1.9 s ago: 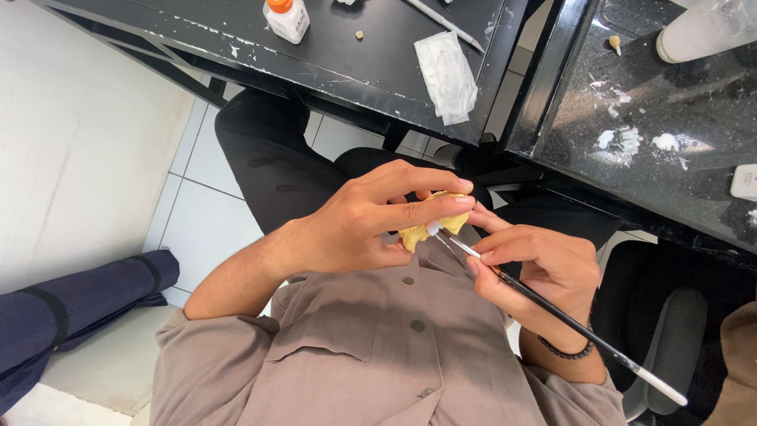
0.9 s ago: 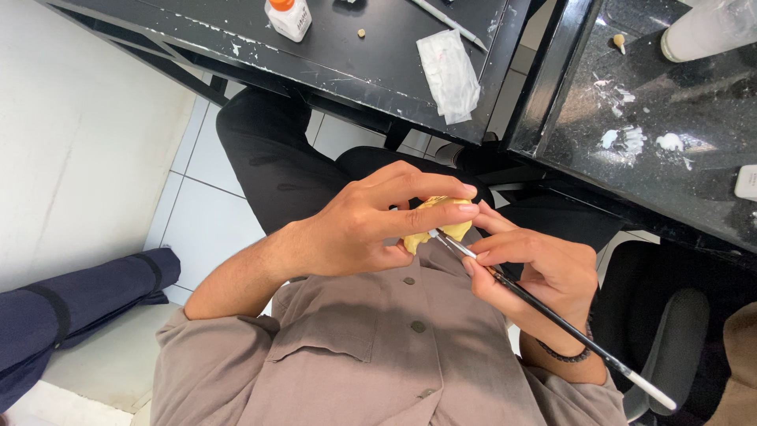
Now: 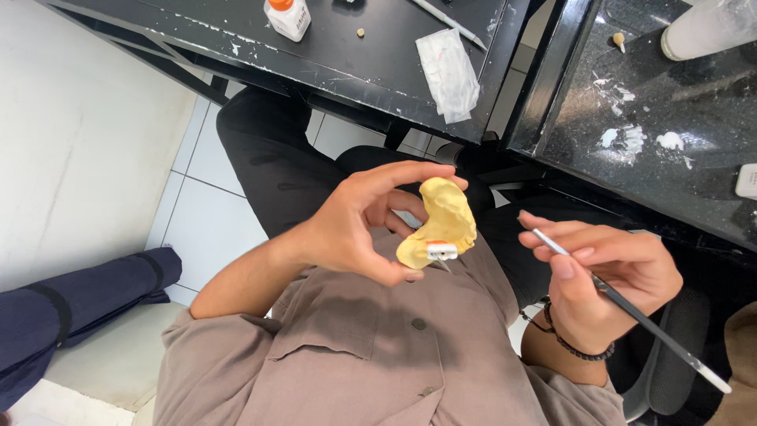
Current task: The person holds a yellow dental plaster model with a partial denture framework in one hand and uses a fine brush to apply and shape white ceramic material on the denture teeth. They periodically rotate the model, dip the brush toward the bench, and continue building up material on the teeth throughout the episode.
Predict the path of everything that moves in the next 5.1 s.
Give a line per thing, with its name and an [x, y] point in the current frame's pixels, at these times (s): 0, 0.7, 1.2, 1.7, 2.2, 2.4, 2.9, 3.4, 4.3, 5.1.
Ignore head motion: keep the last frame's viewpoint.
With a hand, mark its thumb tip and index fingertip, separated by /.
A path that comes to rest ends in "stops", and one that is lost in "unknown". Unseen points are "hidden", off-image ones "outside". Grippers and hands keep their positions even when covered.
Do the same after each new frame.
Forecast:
yellow dental plaster model: [442, 225] [435, 228] [437, 228] [439, 228] [439, 228] [438, 227] [439, 228] [418, 191] [402, 230] [416, 246]
fine black-handled brush: [625, 305] [560, 305] [548, 312] [548, 314] [549, 314] [549, 313] [548, 311] [625, 270] [521, 270] [521, 293]
left hand: [412, 272]/[450, 167] [418, 244]/[464, 204] [420, 244]/[465, 212] [421, 238]/[467, 212] [418, 240]/[467, 212] [419, 238]/[466, 209] [418, 235]/[468, 211] [405, 226]/[423, 148] [397, 177]/[439, 260] [428, 206]/[438, 269]
right hand: [559, 249]/[578, 250] [479, 257]/[493, 261] [470, 261]/[485, 263] [471, 260]/[485, 262] [471, 263]/[485, 262] [471, 258]/[485, 263] [474, 256]/[486, 262] [587, 215]/[598, 225] [491, 238]/[476, 228] [464, 263]/[472, 255]

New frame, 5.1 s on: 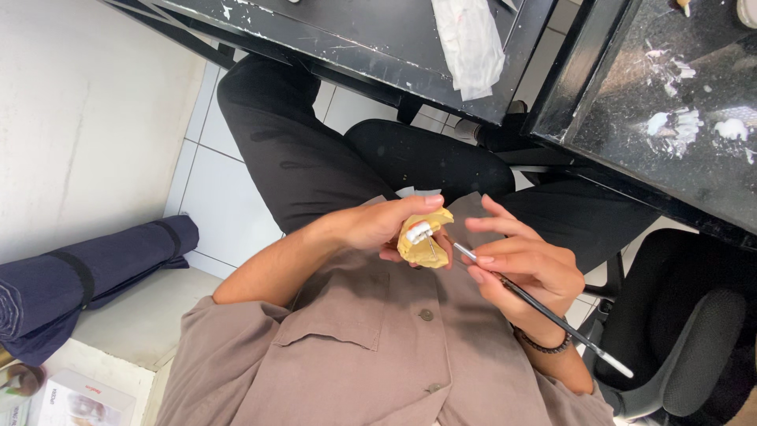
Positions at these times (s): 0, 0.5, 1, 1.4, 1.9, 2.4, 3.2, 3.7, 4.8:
yellow dental plaster model: [423, 239] [421, 243] [422, 231] [421, 231] [391, 202] [356, 177] [302, 156] [300, 151] [433, 194]
fine black-handled brush: [537, 305] [548, 311] [542, 308] [558, 311] hidden hidden [477, 81] [472, 100] [575, 234]
left hand: [439, 196]/[447, 264] [440, 217]/[417, 250] [447, 225]/[413, 249] [441, 223]/[411, 247] [367, 147]/[446, 193] [319, 131]/[405, 158] [253, 116]/[347, 119] [252, 115]/[343, 107] [401, 196]/[450, 160]
right hand: [475, 265]/[484, 258] [471, 261]/[483, 268] [465, 254]/[478, 267] [471, 256]/[482, 268] outside outside [468, 62]/[467, 50] [462, 92]/[464, 79] [566, 241]/[558, 215]

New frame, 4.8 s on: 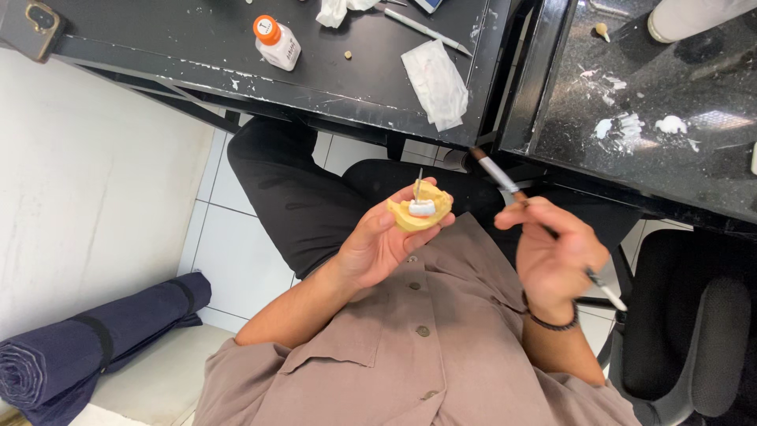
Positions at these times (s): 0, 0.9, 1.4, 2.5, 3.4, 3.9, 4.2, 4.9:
yellow dental plaster model: [420, 208] [422, 220] [421, 221] [419, 226] [419, 226] [416, 224] [415, 228] [414, 231]
fine black-handled brush: [548, 227] [549, 298] [550, 297] [550, 315] [551, 320] [532, 292] [555, 292] [548, 301]
left hand: [390, 212]/[432, 179] [401, 238]/[429, 185] [401, 243]/[424, 182] [401, 245]/[426, 187] [401, 248]/[425, 186] [401, 253]/[412, 186] [402, 260]/[408, 190] [402, 265]/[407, 191]
right hand: [541, 234]/[530, 212] [485, 240]/[509, 250] [478, 240]/[500, 254] [480, 252]/[498, 268] [476, 253]/[493, 271] [474, 249]/[478, 241] [477, 247]/[488, 248] [470, 251]/[485, 256]

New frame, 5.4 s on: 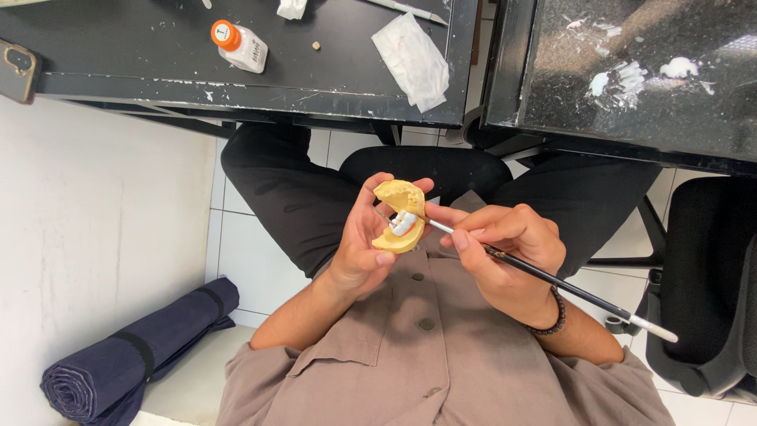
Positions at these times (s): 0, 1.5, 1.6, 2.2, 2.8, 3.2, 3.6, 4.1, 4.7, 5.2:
fine black-handled brush: [546, 277] [550, 288] [550, 288] [550, 262] [538, 275] [554, 289] [579, 266] [560, 276] [572, 254] [582, 254]
left hand: [390, 254]/[393, 174] [401, 262]/[384, 180] [400, 263]/[383, 180] [408, 252]/[366, 182] [414, 258]/[377, 180] [414, 256]/[377, 179] [416, 252]/[368, 182] [361, 233]/[413, 170] [376, 226]/[414, 165] [391, 264]/[371, 147]
right hand: [461, 230]/[479, 234] [458, 241]/[473, 245] [456, 239]/[474, 245] [470, 226]/[479, 220] [450, 229]/[466, 233] [454, 245]/[467, 251] [496, 226]/[513, 223] [492, 244]/[506, 237] [509, 221]/[523, 220] [516, 219]/[530, 218]

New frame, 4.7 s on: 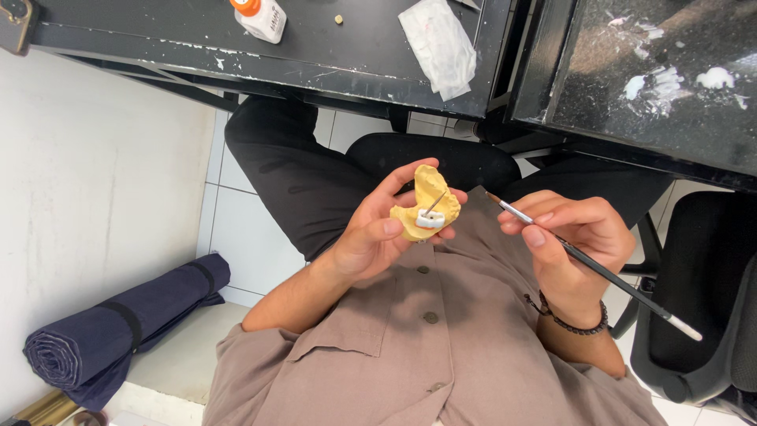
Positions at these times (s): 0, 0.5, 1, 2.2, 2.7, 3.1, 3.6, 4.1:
yellow dental plaster model: [428, 207] [412, 205] [365, 211] [376, 198] [376, 196] [403, 200] stops
fine black-handled brush: [591, 265] [602, 266] [613, 261] [608, 266] [618, 264] [599, 286] [563, 288] [546, 282]
left hand: [393, 220]/[433, 159] [408, 261]/[397, 137] [405, 202]/[375, 254] [406, 244]/[323, 174] [391, 245]/[329, 156] [410, 256]/[364, 151] [416, 256]/[367, 159] [417, 256]/[367, 157]
right hand: [529, 225]/[543, 226] [536, 224]/[551, 225] [551, 212]/[561, 218] [545, 214]/[557, 217] [577, 213]/[567, 207] [491, 241]/[534, 231] [452, 229]/[497, 223] [443, 226]/[490, 217]

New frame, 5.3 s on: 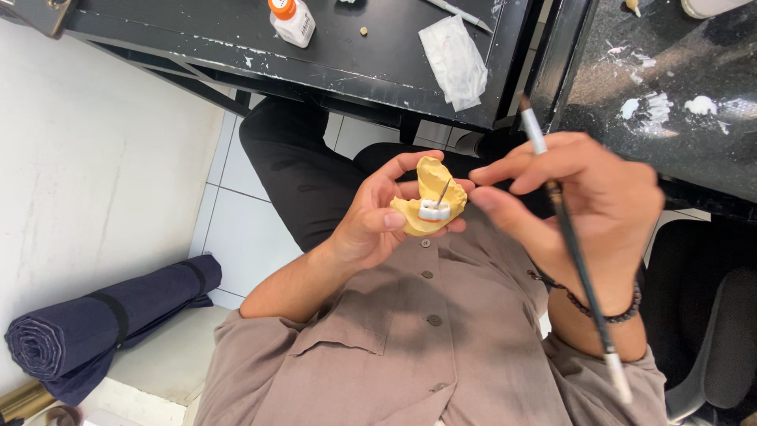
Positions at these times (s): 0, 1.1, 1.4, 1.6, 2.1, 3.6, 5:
yellow dental plaster model: [432, 201] [415, 195] [427, 179] [426, 177] [437, 181] [433, 178] [485, 196]
fine black-handled brush: [575, 248] [624, 228] [706, 173] [749, 179] outside outside [569, 288]
left hand: [400, 214]/[439, 152] [420, 250]/[381, 142] [395, 185]/[419, 142] [392, 176]/[422, 143] [408, 179]/[438, 149] [408, 178]/[435, 147] [473, 233]/[465, 160]
right hand: [477, 191]/[512, 180] [534, 167]/[575, 163] [722, 143]/[672, 138] [730, 132]/[729, 132] [729, 130]/[721, 141] outside/[743, 163] [524, 245]/[546, 243]

